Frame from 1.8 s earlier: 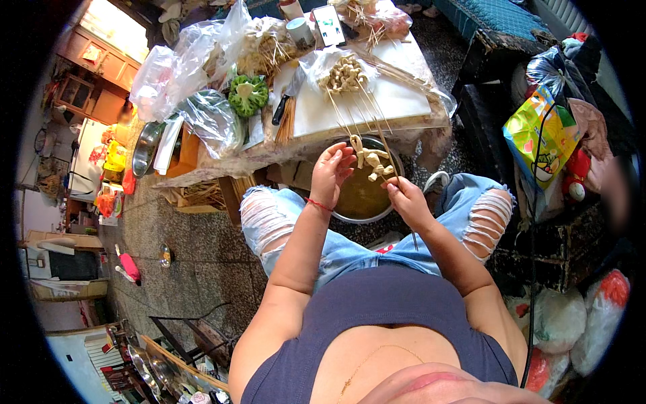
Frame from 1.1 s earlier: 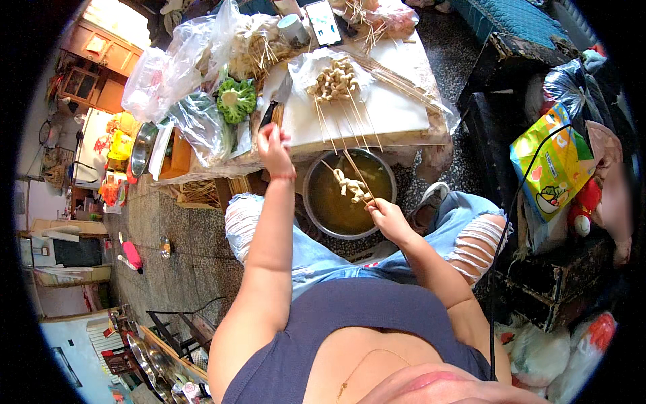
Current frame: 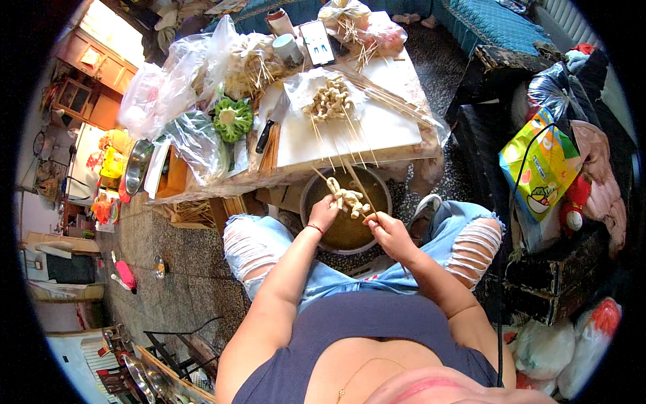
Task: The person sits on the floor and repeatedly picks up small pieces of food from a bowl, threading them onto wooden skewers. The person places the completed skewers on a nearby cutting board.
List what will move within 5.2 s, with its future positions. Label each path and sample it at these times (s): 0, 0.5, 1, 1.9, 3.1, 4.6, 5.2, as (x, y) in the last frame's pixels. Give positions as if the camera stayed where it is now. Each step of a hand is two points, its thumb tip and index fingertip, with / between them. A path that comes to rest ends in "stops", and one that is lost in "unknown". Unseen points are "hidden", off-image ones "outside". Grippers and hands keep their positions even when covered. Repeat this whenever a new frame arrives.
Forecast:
wooden skewer with tofu knots: (347, 198) (365, 206) (360, 222) (354, 222) (339, 211) (343, 206) (336, 203)
bunch of bare wooden skewers: (361, 190) (388, 202) (380, 219) (363, 220) (370, 210) stops
pale tofu knot: hidden (337, 195) (318, 188) (323, 189) (322, 191) (328, 183) (317, 180)
left hand: (341, 202)/(339, 197) (334, 198)/(343, 196) (307, 181)/(320, 179) (312, 180)/(327, 186) (307, 184)/(320, 183) (321, 183)/(326, 175) (309, 177)/(317, 174)
right hand: (371, 222)/(367, 222) (388, 237)/(383, 237) (388, 249)/(386, 247) (384, 248)/(382, 244) (367, 239)/(360, 241) (371, 234)/(364, 237) (371, 235)/(366, 237)

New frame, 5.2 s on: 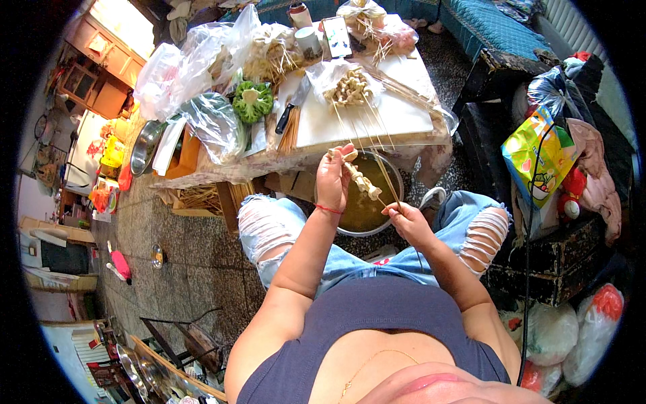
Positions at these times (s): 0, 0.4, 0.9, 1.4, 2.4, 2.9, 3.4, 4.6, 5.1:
wooden skewer with tofu knots: (359, 179) (359, 180) (356, 173) (354, 163) hidden hidden hidden hidden hidden
bunch of bare wooden skewers: (390, 184) (383, 184) (382, 178) (394, 174) (378, 64) (322, 51) (314, 28) (382, 181) (385, 192)
left hand: (336, 152)/(343, 150) (331, 150)/(342, 153) (328, 153)/(347, 151) (336, 158)/(345, 153) (368, 210)/(365, 203) (377, 208)/(373, 202) (376, 204)/(368, 206) (355, 174)/(358, 177) (349, 166)/(356, 174)
right hand: (390, 211)/(385, 214) (385, 215)/(381, 216) (385, 205)/(381, 205) (392, 202)/(387, 199) (382, 75)/(382, 79) (344, 55)/(346, 56) (344, 36)/(343, 35) (402, 208)/(396, 209) (403, 217)/(399, 220)

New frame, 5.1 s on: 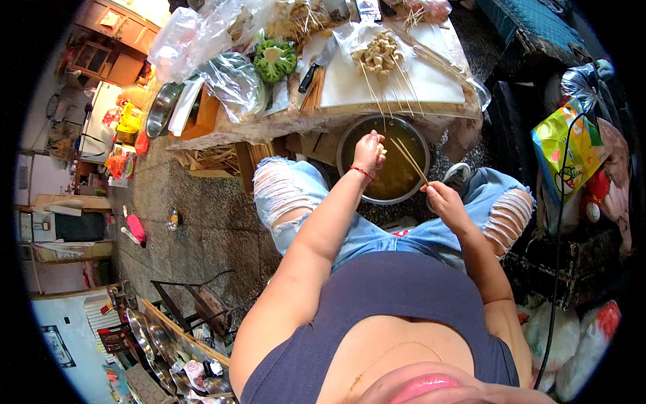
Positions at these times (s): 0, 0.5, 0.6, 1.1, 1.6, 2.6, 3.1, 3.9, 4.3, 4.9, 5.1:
bunch of bare wooden skewers: (410, 161) (411, 163) (412, 162) (412, 161) (412, 158) (412, 145) (395, 152) (415, 149) (410, 148) (412, 150) (410, 145)
wooden skewer with tofu knots: hidden hidden hidden (401, 165) (403, 165) (400, 144) (387, 146) (396, 154) stops
pale tofu knot: (382, 151) (380, 145) (379, 147) (381, 142) (381, 139) (396, 138) (378, 134) (377, 127) (374, 124) (379, 126) (385, 127)
pale tofu knot: hidden hidden hidden hidden hidden (393, 167) (385, 175) (383, 163) (381, 160) (387, 164) (392, 165)
left hand: (374, 130)/(380, 140) (371, 130)/(384, 134) (371, 131)/(383, 133) (367, 132)/(380, 132) (369, 131)/(384, 133) (388, 138)/(402, 139) (390, 139)/(395, 140) (379, 128)/(388, 130) (375, 125)/(383, 126) (379, 125)/(388, 129) (388, 132)/(399, 136)
right hand: (427, 188)/(423, 191) (430, 191)/(423, 188) (429, 191)/(424, 189) (422, 192)/(421, 189) (422, 191)/(421, 189) (417, 173)/(417, 170) (412, 173)/(413, 169) (413, 178)/(409, 179) (415, 178)/(415, 174) (411, 180)/(408, 179) (408, 172)/(407, 173)

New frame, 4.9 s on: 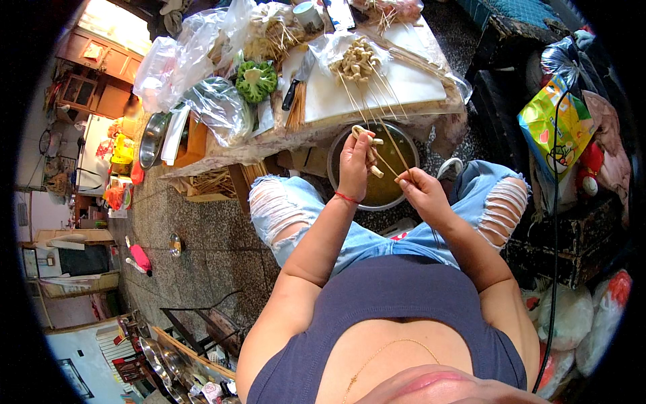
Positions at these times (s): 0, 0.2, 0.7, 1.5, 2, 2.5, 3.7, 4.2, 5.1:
bunch of bare wooden skewers: (399, 154) (396, 148) (390, 142) (392, 141) (406, 158) (406, 158) (386, 167) (381, 170) (388, 151)
wooden skewer with tofu knots: (384, 162) (382, 157) (380, 153) (378, 143) (390, 163) (390, 161) (375, 171) (374, 171) (368, 158)
pale tofu knot: (363, 134) (369, 135) (367, 136) (373, 139) (396, 168) (395, 166) (381, 175) (381, 175) (372, 163)
pale tofu knot: (376, 171) (380, 172) (375, 169) (368, 164) (351, 140) (348, 133) (330, 141) (336, 140) (360, 150)
left hand: (362, 134)/(372, 136) (372, 139)/(384, 141) (367, 136)/(378, 137) (359, 138)/(371, 139) (353, 147)/(356, 131) (341, 135)/(347, 131) (311, 131)/(332, 138) (329, 128)/(339, 141) (353, 134)/(366, 143)
right hand: (401, 183)/(398, 183) (397, 176)/(396, 177) (395, 168)/(396, 168) (394, 162)/(395, 163) (416, 187)/(418, 186) (417, 186)/(419, 186) (403, 191)/(407, 190) (404, 193)/(408, 192) (392, 183)/(392, 184)

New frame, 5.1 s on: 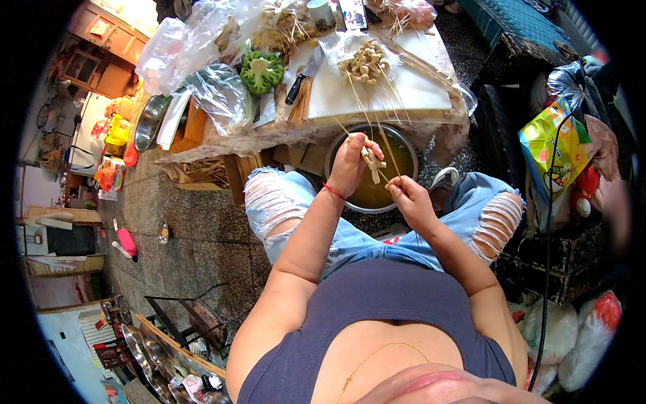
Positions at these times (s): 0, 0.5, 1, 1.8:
bunch of bare wooden skewers: (391, 156) (416, 147) (427, 144) (427, 152)
wooden skewer with tofu knots: (370, 161) (392, 139) (401, 136) (400, 144)
pale tofu knot: (373, 166) (398, 149) (407, 147) (406, 156)
pale tofu knot: (363, 151) (386, 130) (396, 127) (393, 134)
left hand: (358, 135)/(369, 145) (358, 162)/(358, 157) (361, 182)/(363, 177) (377, 163)/(377, 152)
right hand: (392, 188)/(391, 189) (412, 171)/(409, 172) (421, 169)/(418, 171) (422, 180)/(418, 181)

